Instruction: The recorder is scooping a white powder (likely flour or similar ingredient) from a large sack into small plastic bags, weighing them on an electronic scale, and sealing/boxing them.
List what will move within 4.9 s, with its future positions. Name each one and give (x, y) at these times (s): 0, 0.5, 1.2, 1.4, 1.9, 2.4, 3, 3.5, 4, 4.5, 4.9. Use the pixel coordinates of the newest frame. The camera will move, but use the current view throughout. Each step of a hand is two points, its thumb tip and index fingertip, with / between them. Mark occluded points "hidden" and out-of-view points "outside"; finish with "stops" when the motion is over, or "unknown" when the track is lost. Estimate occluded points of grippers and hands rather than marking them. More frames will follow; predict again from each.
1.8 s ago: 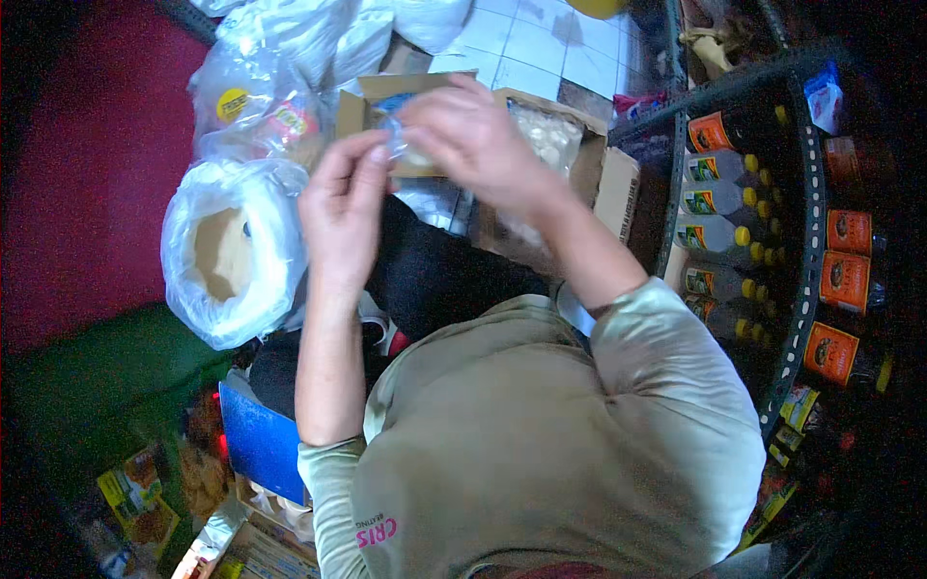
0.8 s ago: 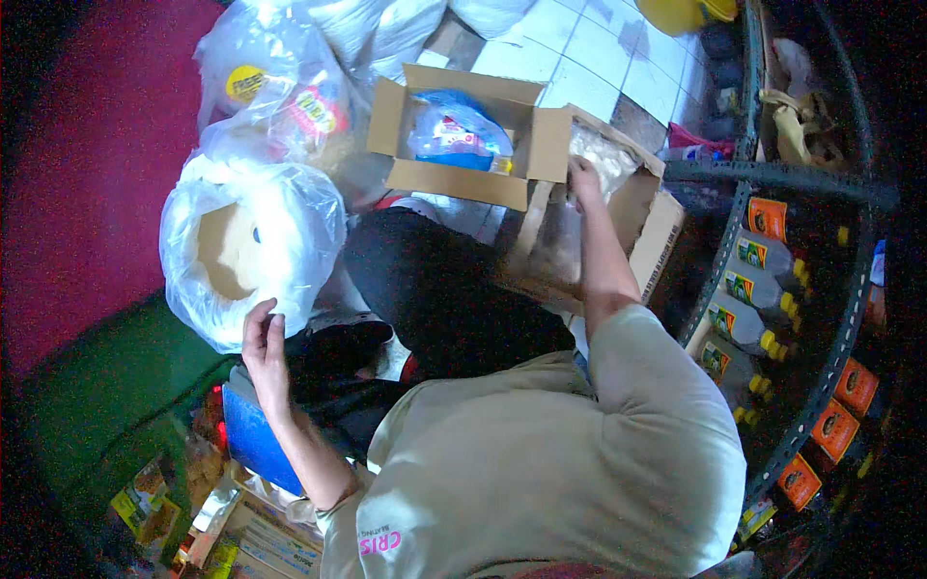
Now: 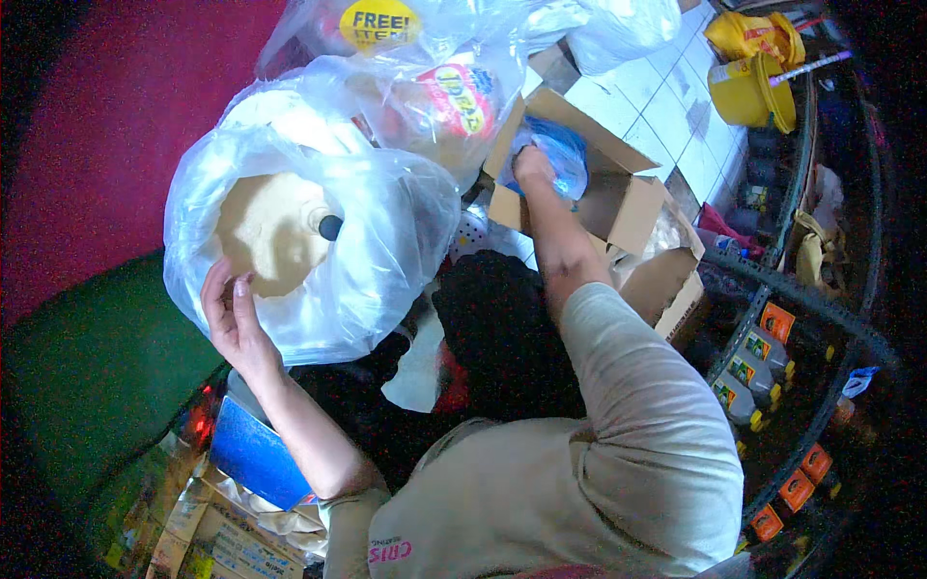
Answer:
small clear plastic bag: hidden (525, 158) (461, 285) (382, 334) (315, 312) (268, 293) (258, 285) (251, 278) (185, 316) (181, 309) (184, 328)
clear bottle scoop with black cap: (319, 220) (319, 220) (319, 220) (319, 220) (319, 220) (319, 220) (319, 220) (319, 220) (320, 218) (308, 218) (325, 154)
left hand: (240, 282)/(229, 263) (249, 282)/(240, 262) (300, 327)/(307, 272) (326, 358)/(334, 311) (279, 315)/(292, 310) (244, 301)/(262, 299) (271, 287)/(262, 287) (229, 296)/(221, 293) (185, 338)/(175, 320) (182, 334)/(170, 315) (185, 346)/(173, 334)
right hand: (515, 157)/(523, 158) (530, 156)/(537, 155) (466, 244)/(433, 238) (382, 300)/(359, 304) (334, 298)/(321, 288) (270, 285)/(266, 267) (244, 291)/(261, 279) (267, 257)/(280, 248) (337, 212)/(337, 188) (318, 214)/(309, 202) (332, 158)/(321, 143)

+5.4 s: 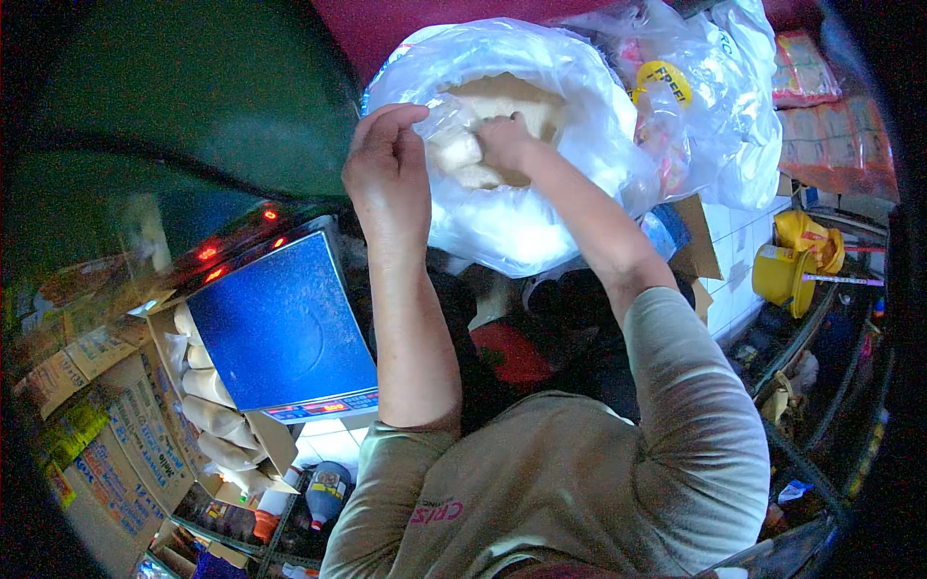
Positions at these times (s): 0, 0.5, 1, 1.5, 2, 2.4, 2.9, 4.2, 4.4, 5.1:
small clear plastic bag: (446, 116) (446, 114) (436, 111) (484, 124) (491, 134) (508, 136) (508, 125) (411, 121) (415, 125) (486, 131)
clear bottle scoop with black cap: (463, 149) (474, 168) (526, 141) (538, 135) (532, 130) (542, 126) (562, 106) (468, 153) (488, 140) (525, 93)
left hand: (406, 133)/(418, 114) (404, 128)/(416, 107) (400, 120)/(410, 93) (472, 122)/(475, 86) (488, 127)/(485, 80) (491, 123)/(491, 82) (501, 116)/(500, 82) (373, 132)/(363, 93) (383, 129)/(379, 89) (463, 112)/(459, 80)
right hand: (485, 154)/(480, 133) (477, 191)/(464, 158) (543, 157)/(541, 106) (561, 136)/(564, 90) (562, 127)/(553, 84) (559, 125)/(548, 81) (567, 102)/(535, 66) (469, 169)/(460, 138) (510, 157)/(500, 119) (560, 94)/(537, 49)

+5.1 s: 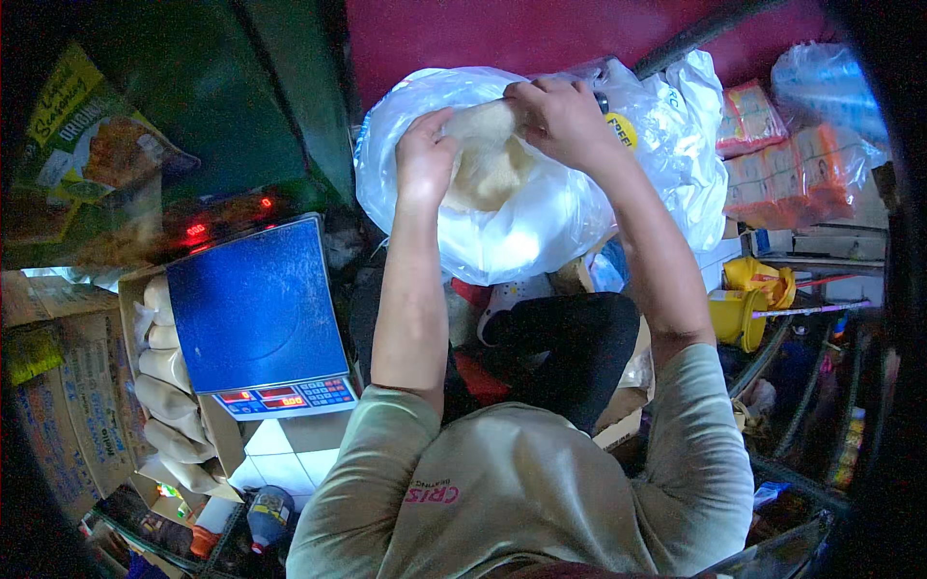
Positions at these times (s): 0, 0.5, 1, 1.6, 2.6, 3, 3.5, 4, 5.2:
small clear plastic bag: (463, 156) (467, 148) (466, 140) (471, 154) (485, 157) (490, 165) (500, 182) (510, 207) (199, 306)
clear bottle scoop with black cap: (501, 119) (508, 96) (531, 105) hidden (493, 148) stops
left hand: (448, 139)/(448, 113) (454, 140)/(455, 113) (452, 140)/(458, 111) (456, 145)/(464, 114) (478, 154)/(491, 127) (478, 160)/(491, 134) (489, 140)/(465, 118) (505, 150)/(469, 139) (266, 292)/(253, 293)
right hand: (526, 128)/(513, 92) (525, 103)/(493, 78) (554, 123)/(533, 82) (489, 158)/(484, 143) (496, 164)/(495, 160) (508, 174)/(504, 170) (523, 158)/(520, 148) (553, 175)/(546, 151) (599, 258)/(612, 235)

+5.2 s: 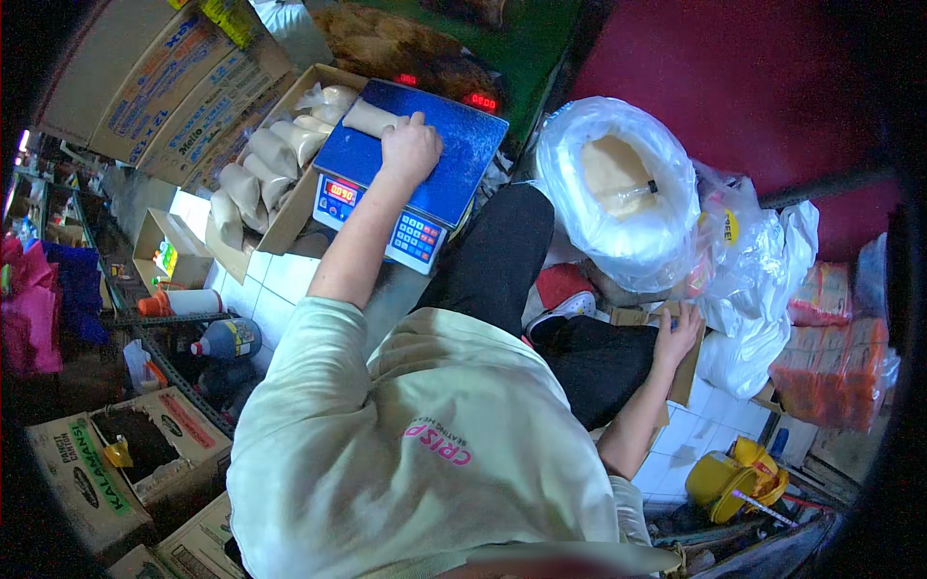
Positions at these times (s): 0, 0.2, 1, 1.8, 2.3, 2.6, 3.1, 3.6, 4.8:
small clear plastic bag: (372, 119) (382, 125) (399, 134) (399, 134) (399, 134) (399, 134) (412, 140) (410, 139) (397, 133)
clear bottle scoop with black cap: (629, 195) (629, 195) (629, 195) (622, 214) (626, 198) (578, 203) (494, 176) (479, 167) (632, 174)
left hand: (437, 142)/(426, 137) (481, 163)/(470, 149) (602, 168)/(612, 179) (610, 175)/(594, 139) (608, 164)/(605, 159) (553, 145)/(556, 131) (396, 126)/(392, 109) (402, 136)/(396, 117) (287, 182)/(281, 168)
right hand: (665, 312)/(684, 301) (664, 310)/(684, 301) (655, 209)/(688, 189) (626, 207)/(628, 202) (642, 226)/(654, 197) (566, 178)/(573, 165) (496, 194)/(500, 159) (467, 180)/(471, 148) (622, 187)/(645, 164)

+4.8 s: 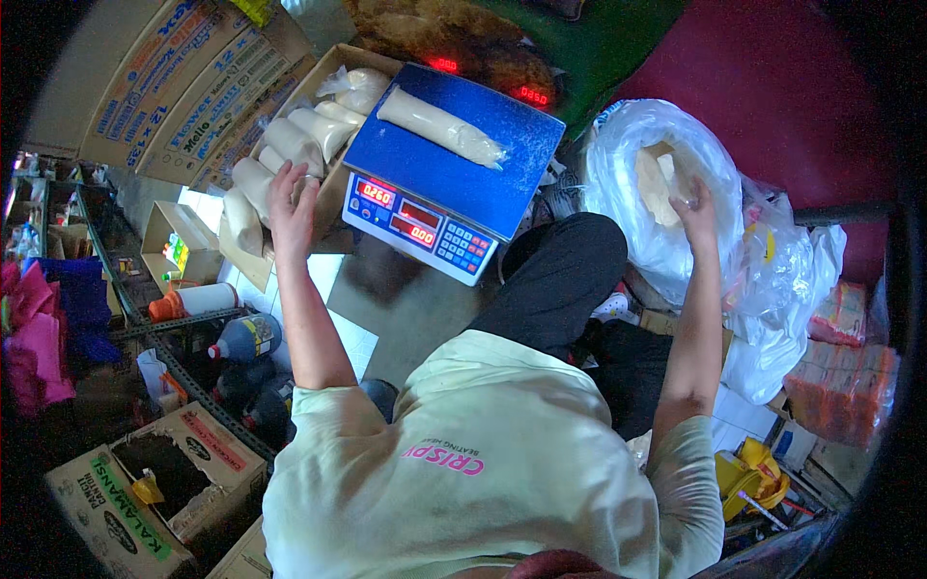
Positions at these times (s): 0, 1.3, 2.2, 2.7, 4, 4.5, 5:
small clear plastic bag: (439, 126) (439, 126) (439, 126) (439, 126) (779, 281) (692, 458) (593, 453)
clear bottle scoop with black cap: (678, 181) (516, 160) (581, 161) (677, 199) (638, 168) stops
left hand: (313, 183)/(305, 166) (318, 190)/(311, 173) (303, 190)/(295, 174) (399, 164)/(386, 142) (800, 258)/(794, 249) (716, 434)/(725, 429) (694, 292)/(696, 282)
right hand: (671, 198)/(694, 175) (516, 177)/(524, 142) (589, 188)/(601, 152) (670, 215)/(695, 192) (741, 349)/(776, 344) (689, 455)/(692, 451) (598, 453)/(591, 454)

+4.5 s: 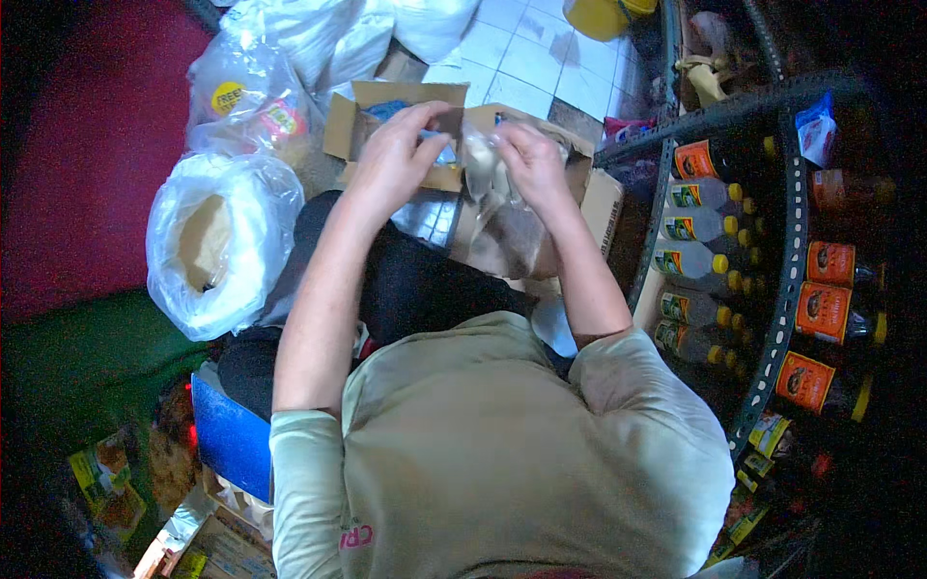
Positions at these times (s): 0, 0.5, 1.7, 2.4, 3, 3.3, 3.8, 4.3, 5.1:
small clear plastic bag: (482, 162) (542, 216) (555, 184) (555, 184) (555, 184) hidden hidden hidden hidden
left hand: (432, 136)/(431, 111) (266, 229)/(263, 216) (213, 339)/(215, 329) (215, 331)/(217, 321) (219, 335)/(220, 321) (223, 330)/(220, 314) (187, 308)/(196, 282) (179, 282)/(188, 256) (194, 277)/(200, 262)
right hand: (496, 143)/(493, 135) (544, 207)/(547, 212) (514, 211)/(514, 210) (578, 183)/(577, 187) (549, 197)/(568, 186) (463, 131)/(471, 110) (156, 249)/(152, 200) (158, 275)/(135, 239) (223, 518)/(200, 504)

